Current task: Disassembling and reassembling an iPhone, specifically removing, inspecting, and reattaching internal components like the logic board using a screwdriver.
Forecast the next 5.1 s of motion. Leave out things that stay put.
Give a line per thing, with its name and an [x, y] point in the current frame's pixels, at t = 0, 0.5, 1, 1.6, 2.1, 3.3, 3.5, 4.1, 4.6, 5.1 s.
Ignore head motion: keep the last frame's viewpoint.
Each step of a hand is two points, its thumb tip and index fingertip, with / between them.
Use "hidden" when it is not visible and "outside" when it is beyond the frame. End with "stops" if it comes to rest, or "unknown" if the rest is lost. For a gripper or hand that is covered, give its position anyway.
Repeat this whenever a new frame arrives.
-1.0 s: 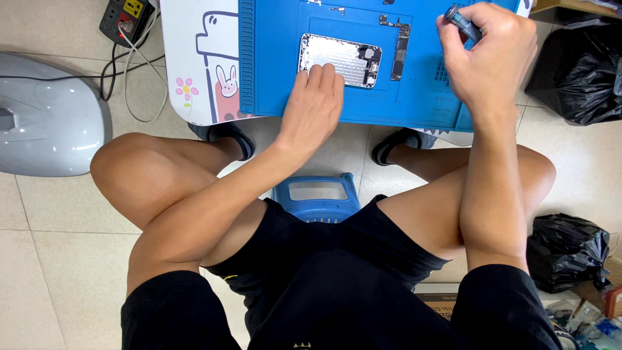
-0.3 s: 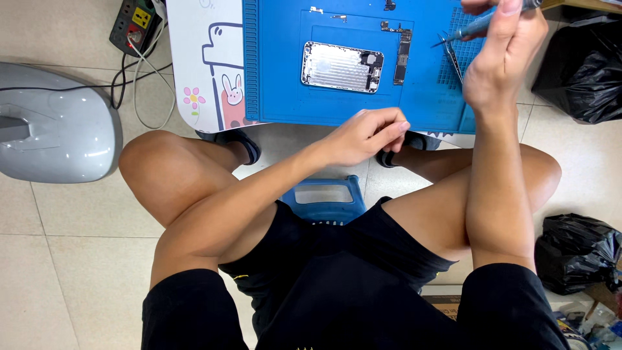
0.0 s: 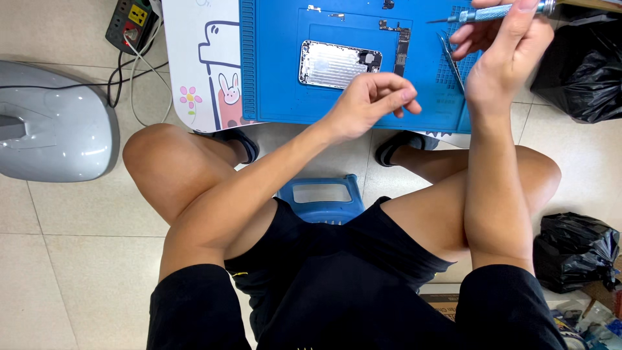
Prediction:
blue metal precision screwdriver: [492, 14] [478, 21] [462, 26] [460, 27] [457, 28] [449, 30] [447, 31] [447, 32] [455, 28] [420, 39]
left hand: [411, 95]/[419, 97] [390, 41]/[404, 37] [387, 32]/[404, 30] [386, 24]/[404, 31] [383, 25]/[400, 29] [383, 27]/[397, 30] [383, 28]/[397, 31] [381, 28]/[397, 30] [361, 14]/[385, 20] [341, 32]/[340, 33]
right hand: [529, 2]/[475, 11] [462, 9]/[454, 7] [437, 17]/[437, 17] [434, 19]/[434, 19] [432, 19]/[433, 17] [419, 21]/[425, 21] [418, 21]/[421, 23] [418, 19]/[422, 23] [429, 15]/[431, 19] [392, 39]/[392, 39]

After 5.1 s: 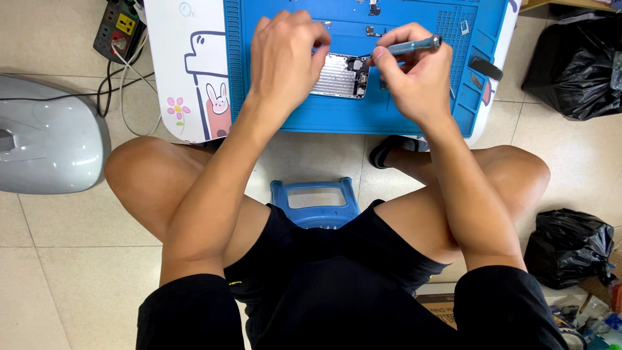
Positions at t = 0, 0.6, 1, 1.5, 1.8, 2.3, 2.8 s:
blue metal precision screwdriver: [404, 49] [366, 66] [369, 64] [364, 67] [365, 67] [363, 67] [368, 62]
left hand: [326, 42]/[325, 42] [315, 60]/[325, 67] [312, 62]/[325, 66] stops
right hand: [376, 48]/[377, 49] [346, 71]/[346, 72] [349, 69]/[348, 70] [344, 71]/[345, 73] [345, 71]/[345, 72] [343, 71]/[342, 71] [349, 64]/[348, 66]

